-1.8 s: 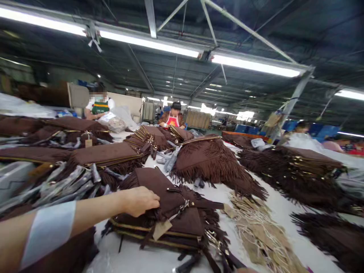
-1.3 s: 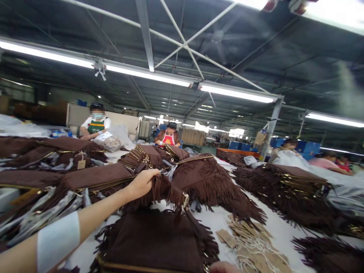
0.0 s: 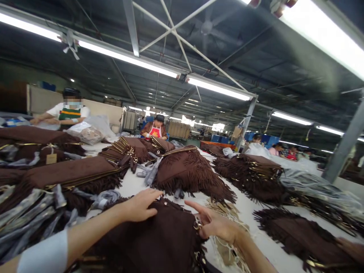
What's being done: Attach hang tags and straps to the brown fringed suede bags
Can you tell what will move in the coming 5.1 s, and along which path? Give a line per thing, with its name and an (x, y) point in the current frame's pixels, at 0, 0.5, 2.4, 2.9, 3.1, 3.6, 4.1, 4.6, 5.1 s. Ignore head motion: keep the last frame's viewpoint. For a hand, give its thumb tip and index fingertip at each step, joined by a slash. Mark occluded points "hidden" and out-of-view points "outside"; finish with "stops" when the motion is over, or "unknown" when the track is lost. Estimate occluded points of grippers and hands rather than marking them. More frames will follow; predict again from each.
brown fringed suede bag: (151, 239) (149, 233) (38, 138) (35, 140) stops
brown fringed suede bag: (136, 225) (136, 225) (136, 225) (136, 225) (136, 225) (150, 229) (147, 222) (141, 223) (144, 225)
left hand: (154, 214)/(164, 199) (151, 200)/(150, 198) outside unknown
right hand: (205, 238)/(182, 203) (204, 222)/(191, 206) unknown

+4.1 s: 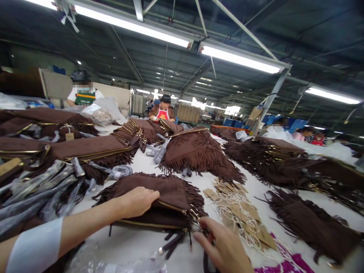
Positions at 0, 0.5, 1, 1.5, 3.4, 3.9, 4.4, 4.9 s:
coiled strap in plastic wrap: (120, 172) (120, 172) (120, 172) (120, 172) (122, 169) (146, 191) (142, 189) (146, 191)
left hand: (148, 201)/(152, 205) (164, 212)/(170, 206) (151, 218)/(146, 224) outside/(115, 267) (118, 175)/(120, 172) (145, 200)/(145, 192) (173, 194)/(170, 204) (132, 204)/(145, 206)
right hand: (198, 232)/(198, 228) (192, 208)/(182, 204) (195, 208)/(187, 208) (172, 243)/(172, 253) unknown

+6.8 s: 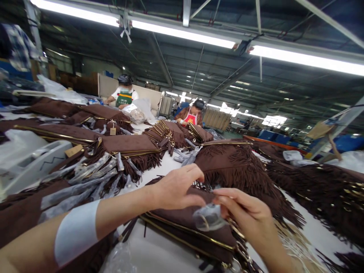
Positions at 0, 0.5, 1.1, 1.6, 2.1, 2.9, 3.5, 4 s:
brown fringed suede bag: (191, 212) (197, 206) (185, 201) (187, 198) (182, 198) (179, 194) (181, 193) (183, 195)
coiled strap in plastic wrap: (209, 217) (213, 243) outside (219, 270) (221, 267) (213, 257) (220, 252) (221, 258)
left hand: (201, 209)/(199, 191) (181, 195)/(179, 197) (197, 249)/(193, 248) unknown
right hand: (219, 199)/(214, 193) (211, 246)/(210, 261) (210, 233)/(218, 246) (209, 241)/(222, 251) (213, 225)/(208, 230) (218, 229)/(211, 233) (229, 227)/(223, 219) (230, 231)/(226, 229)

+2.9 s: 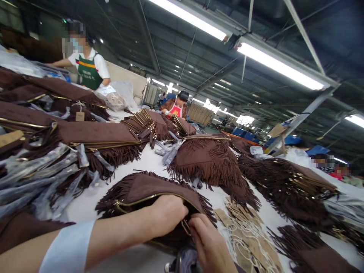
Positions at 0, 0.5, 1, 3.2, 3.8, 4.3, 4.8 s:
brown fringed suede bag: (156, 193) (158, 195) (161, 196) (169, 202) (162, 206) (167, 205) (166, 202)
coiled strap in plastic wrap: (188, 262) (194, 257) (195, 263) hidden hidden hidden hidden
left hand: (179, 217)/(181, 223) (195, 224)/(194, 222) (193, 231)/(194, 233) (142, 198)/(143, 199) (101, 222)/(107, 223) (112, 232)/(111, 228) (119, 208)/(107, 214)
right hand: (195, 229)/(188, 233) (206, 230)/(201, 219) (206, 232)/(203, 228) (180, 225)/(166, 213) (200, 240)/(194, 234) (91, 258)/(102, 232) (127, 220)/(126, 216)

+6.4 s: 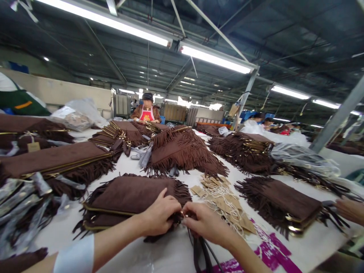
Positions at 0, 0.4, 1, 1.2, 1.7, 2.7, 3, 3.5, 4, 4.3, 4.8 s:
brown fringed suede bag: (134, 196) (131, 190) (127, 186) (123, 184) (127, 189) (127, 185) stops
kraft hang tag with string: hidden hidden (207, 183) (199, 169) (204, 169) (169, 240) (171, 238) hidden hidden hidden hidden
left hand: (169, 224)/(180, 219) (149, 216)/(153, 222) (151, 214)/(162, 215) (161, 197)/(170, 191) (186, 199)/(184, 203) (152, 214)/(158, 209) (151, 213)/(150, 215) (145, 211)/(150, 212) (147, 215)/(143, 220) stops
right hand: (188, 226)/(182, 224) (190, 238)/(185, 244) (199, 189)/(201, 193) (203, 173)/(202, 182) (203, 175)/(204, 182) (161, 211)/(164, 219) (162, 209)/(164, 217) (160, 206)/(160, 214) (157, 212)/(157, 221) (155, 213)/(153, 221) (155, 212)/(152, 219)

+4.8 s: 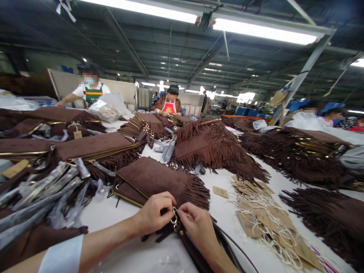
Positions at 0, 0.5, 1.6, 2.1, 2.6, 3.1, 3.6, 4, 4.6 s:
kraft hang tag with string: hidden hidden (190, 221) (191, 223) (191, 224) (193, 230) (186, 227) (173, 225) (176, 216)
left hand: (172, 213)/(169, 218) (172, 205)/(177, 212) (176, 186)/(179, 187) (175, 199)/(175, 204) (177, 202)/(176, 206) (175, 200)/(176, 202) (174, 200)/(174, 198) (173, 198)/(172, 197) (170, 197)/(172, 194)
right hand: (181, 211)/(178, 218) (179, 211)/(176, 217) (178, 198)/(177, 202) (178, 195)/(177, 198) (178, 195)/(179, 200) (179, 197)/(180, 193) (189, 224)/(176, 194) (191, 231)/(178, 214) (181, 214)/(178, 213)

